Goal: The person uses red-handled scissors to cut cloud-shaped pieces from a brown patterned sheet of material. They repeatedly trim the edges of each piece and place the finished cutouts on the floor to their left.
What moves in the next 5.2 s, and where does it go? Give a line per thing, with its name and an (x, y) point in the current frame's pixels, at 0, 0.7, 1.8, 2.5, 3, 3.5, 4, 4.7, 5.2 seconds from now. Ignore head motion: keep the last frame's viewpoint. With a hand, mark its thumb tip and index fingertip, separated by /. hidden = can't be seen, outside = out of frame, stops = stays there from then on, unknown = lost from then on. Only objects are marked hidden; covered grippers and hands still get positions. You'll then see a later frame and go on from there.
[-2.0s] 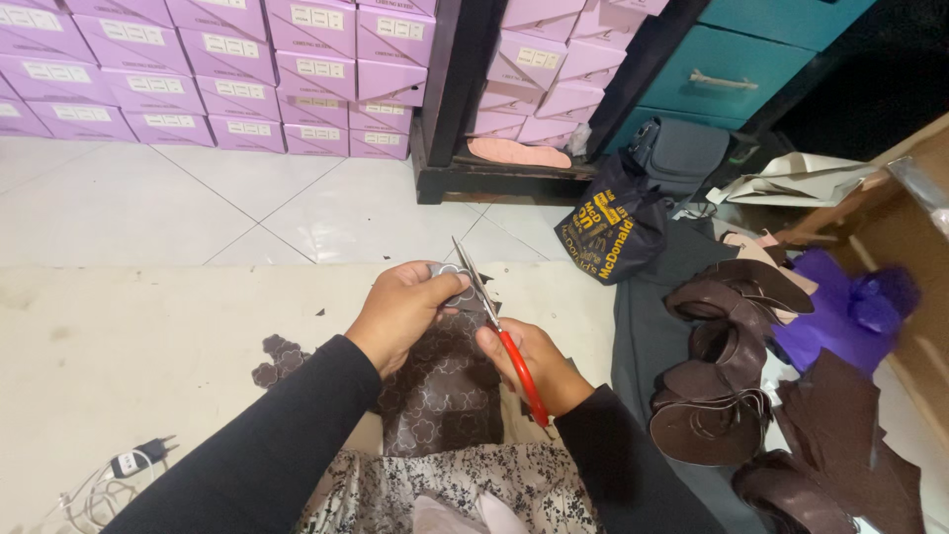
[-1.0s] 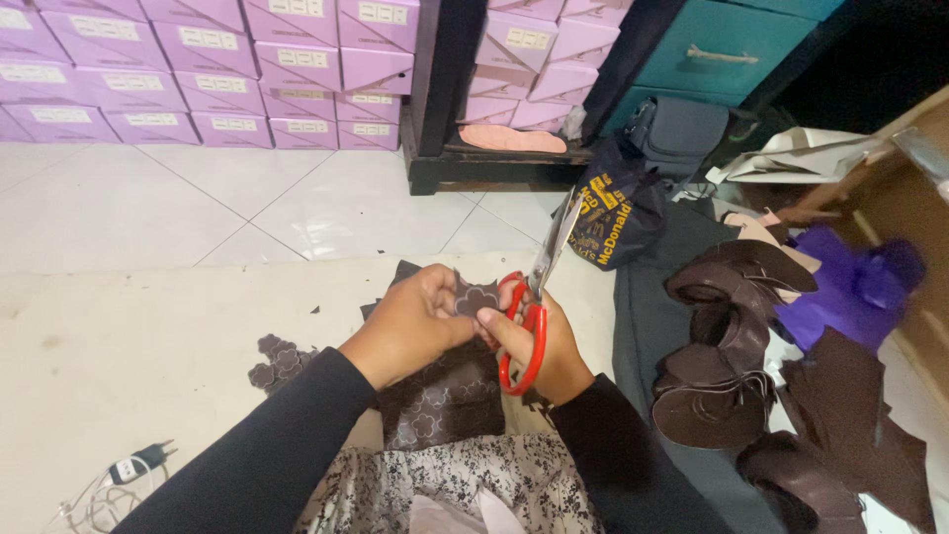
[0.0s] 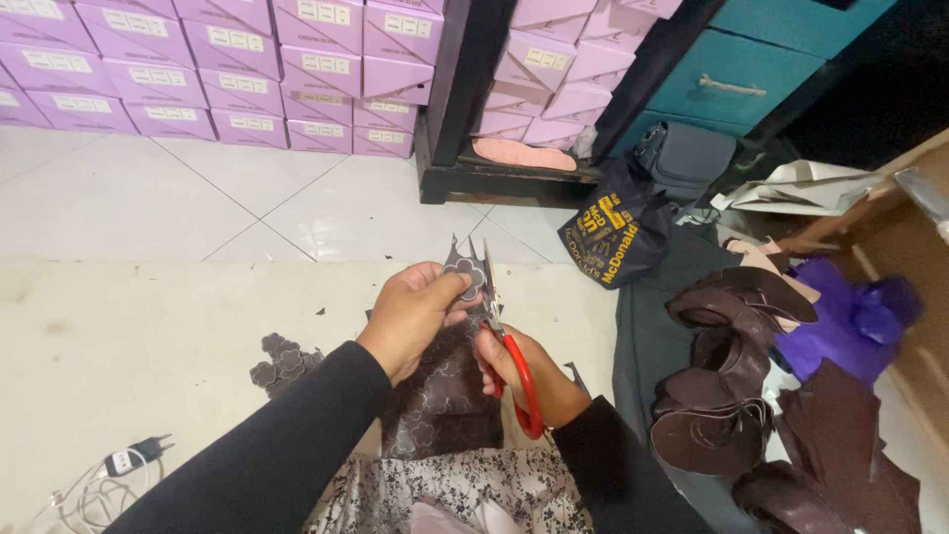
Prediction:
left hand: (465, 275)/(464, 286) (467, 276)/(470, 286) (457, 271)/(461, 280) (464, 278)/(468, 277) (467, 283)/(470, 284) (460, 283)/(463, 290) (467, 294)/(471, 301) (474, 290)/(474, 292) (472, 286)/(472, 290)

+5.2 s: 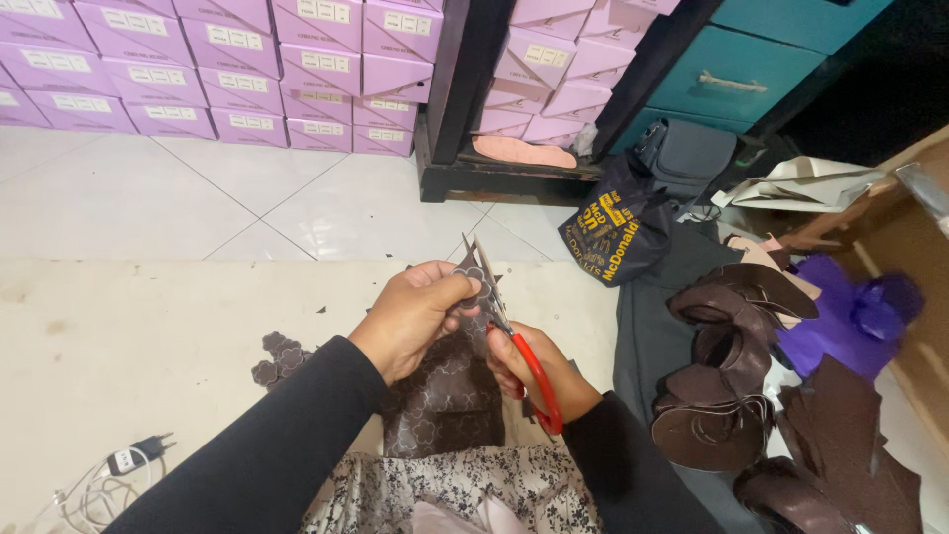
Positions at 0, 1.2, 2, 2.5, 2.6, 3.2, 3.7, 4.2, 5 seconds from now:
small brown flower-patterned piece: (472, 282) (465, 287) (465, 290) (462, 289) (461, 290) (466, 296) (460, 303) (461, 304) (466, 271)
left hand: (473, 283)/(473, 287) (466, 283)/(465, 284) (467, 287)/(472, 299) (466, 288)/(472, 298) (467, 289)/(472, 300) (468, 301)/(470, 287) (466, 308)/(465, 304) (464, 305)/(464, 311) (474, 279)/(476, 286)
right hand: (495, 330)/(499, 359) (490, 337)/(505, 366) (488, 341)/(492, 365) (486, 343)/(490, 364) (487, 342)/(491, 365) (498, 336)/(504, 362) (486, 354)/(495, 371) (493, 356)/(508, 381) (492, 331)/(496, 362)

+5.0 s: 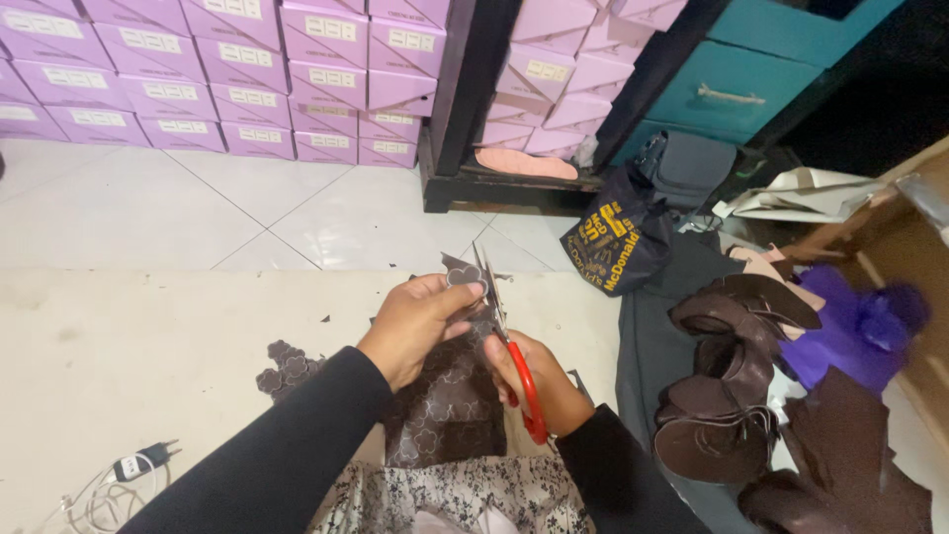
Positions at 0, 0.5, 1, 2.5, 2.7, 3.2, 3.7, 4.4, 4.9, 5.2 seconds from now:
right hand: (492, 339)/(496, 370) (493, 343)/(491, 368) (487, 337)/(484, 365) (492, 352)/(494, 371) (489, 349)/(497, 371) (491, 351)/(499, 376) (492, 358)/(491, 374) (495, 349)/(493, 370) (495, 354)/(490, 373) (491, 362)/(484, 372)

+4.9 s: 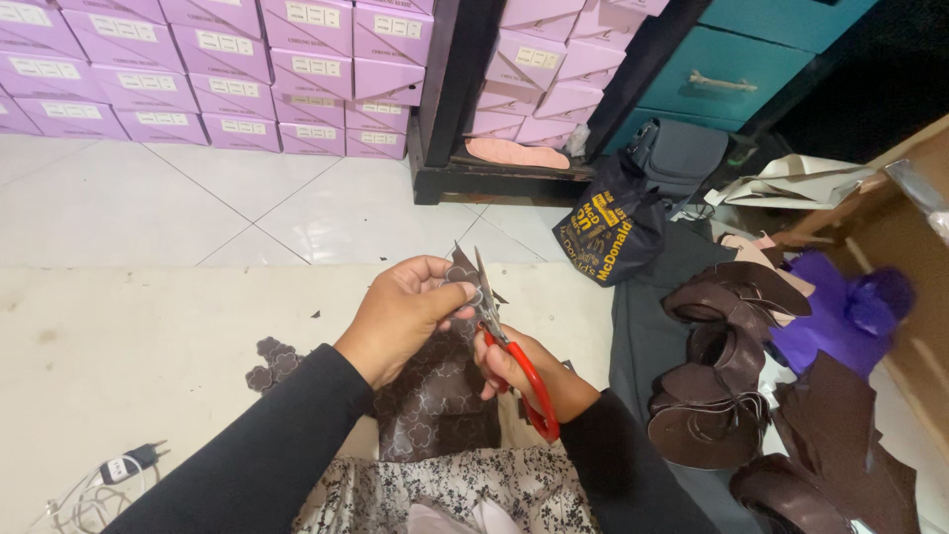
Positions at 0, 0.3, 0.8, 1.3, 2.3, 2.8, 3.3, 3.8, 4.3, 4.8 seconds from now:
left hand: (468, 289)/(468, 283) (470, 294)/(471, 288) (470, 292)/(466, 288) (472, 293)/(466, 290) (471, 291)/(466, 290) (474, 287)/(475, 287) (468, 287)/(471, 293) (461, 285)/(459, 300) (458, 287)/(456, 296) (446, 280)/(446, 284)
right hand: (488, 348)/(483, 367) (484, 356)/(478, 366) (489, 348)/(492, 368) (491, 352)/(485, 364) (489, 341)/(484, 357) (479, 336)/(464, 333) (486, 333)/(494, 361) (486, 335)/(494, 366) (485, 340)/(499, 370) (483, 339)/(485, 368)

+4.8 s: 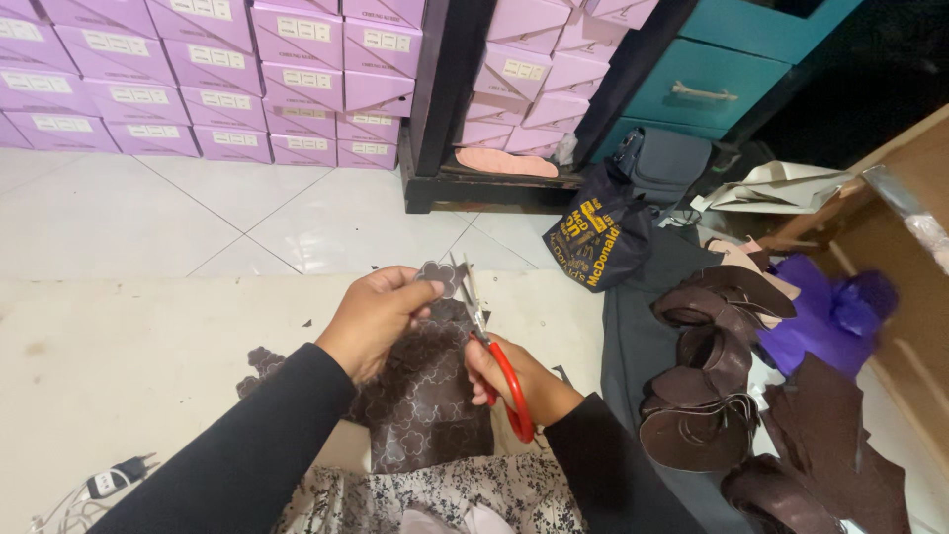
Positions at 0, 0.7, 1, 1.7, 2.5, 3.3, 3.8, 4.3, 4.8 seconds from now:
left hand: (436, 286)/(436, 289) (438, 280)/(439, 290) (441, 278)/(443, 286) (439, 278)/(440, 284) (433, 278)/(432, 288) (438, 282)/(444, 290) (447, 293)/(452, 301) (444, 292)/(450, 300) (449, 303)/(450, 312)
right hand: (473, 344)/(476, 373) (459, 340)/(459, 368) (462, 336)/(460, 365) (460, 330)/(458, 363) (468, 340)/(481, 371) (470, 341)/(483, 372) (473, 348)/(478, 371) (471, 347)/(480, 373) (467, 354)/(472, 372)

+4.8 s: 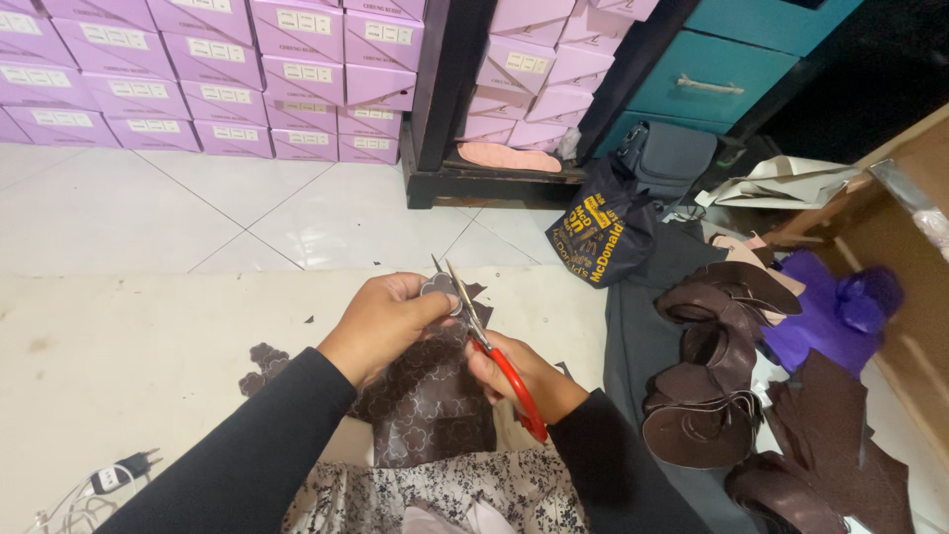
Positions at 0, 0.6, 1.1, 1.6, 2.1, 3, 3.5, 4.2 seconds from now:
left hand: (452, 300)/(453, 309) (459, 297)/(455, 292) (457, 295)/(451, 290) (455, 291)/(448, 293) (454, 290)/(456, 287) (444, 289)/(449, 291) (443, 290)/(447, 293) (435, 285)/(441, 279)
right hand: (471, 352)/(475, 369) (484, 341)/(483, 363) (480, 345)/(479, 366) (478, 337)/(475, 361) (476, 336)/(483, 366) (476, 341)/(488, 370) (475, 342)/(482, 372) (481, 335)/(494, 366)

